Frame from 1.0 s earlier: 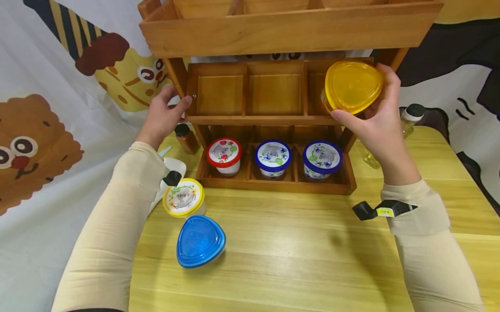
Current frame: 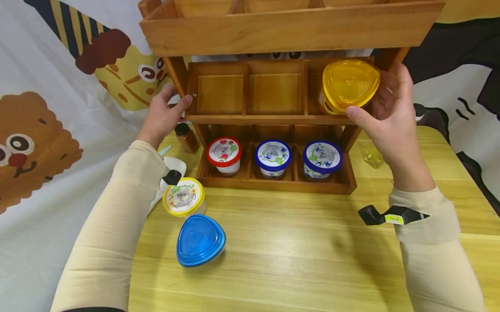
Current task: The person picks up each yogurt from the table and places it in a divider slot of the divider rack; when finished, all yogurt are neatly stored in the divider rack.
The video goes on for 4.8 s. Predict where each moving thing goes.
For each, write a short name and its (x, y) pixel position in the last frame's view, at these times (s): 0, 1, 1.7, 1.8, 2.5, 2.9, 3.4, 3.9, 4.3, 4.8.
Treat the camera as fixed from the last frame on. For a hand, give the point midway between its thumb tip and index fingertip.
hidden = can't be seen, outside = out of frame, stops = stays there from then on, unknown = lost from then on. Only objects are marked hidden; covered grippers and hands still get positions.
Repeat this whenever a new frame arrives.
right hand: (373, 84) (292, 140) (222, 198) (220, 202) (207, 230) (204, 237) (199, 237) (197, 237) (197, 239) (205, 229)

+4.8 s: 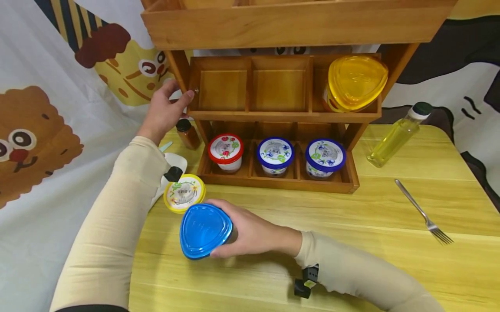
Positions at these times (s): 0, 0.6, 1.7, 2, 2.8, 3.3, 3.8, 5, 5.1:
yogurt cup with blue triangular lid: (206, 231) (229, 186) (278, 85) (278, 83) (274, 78) (270, 79) (270, 81) (268, 85) (268, 85)
right hand: (206, 227) (231, 185) (286, 87) (286, 86) (281, 76) (276, 77) (276, 79) (277, 79) (273, 82)

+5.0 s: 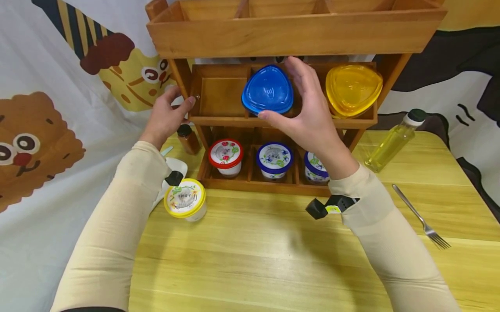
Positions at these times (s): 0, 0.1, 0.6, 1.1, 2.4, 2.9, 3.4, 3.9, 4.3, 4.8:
round yogurt cup with yellow-rimmed white lid: (186, 199) (186, 199) (186, 199) (186, 199) (186, 199) (185, 197) (185, 197) (186, 199) (188, 198) (200, 190)
right hand: (276, 86) (272, 88) (238, 123) (211, 156) (196, 195) (192, 197) (190, 197) (190, 198) (192, 198) (205, 190)

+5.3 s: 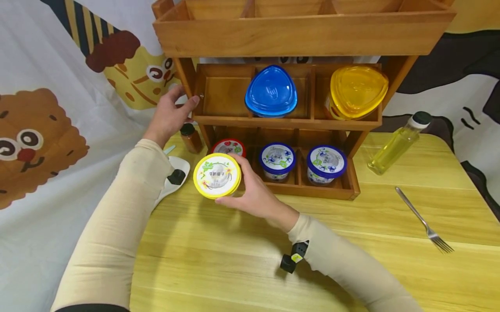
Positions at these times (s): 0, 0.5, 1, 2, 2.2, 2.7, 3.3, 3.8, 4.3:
round yogurt cup with yellow-rimmed white lid: (218, 177) (215, 151) (210, 116) (203, 89) (202, 90) (205, 90) (207, 91) (212, 92) (214, 92)
right hand: (223, 177) (221, 152) (217, 119) (208, 91) (208, 91) (211, 91) (214, 92) (218, 94) (215, 106)

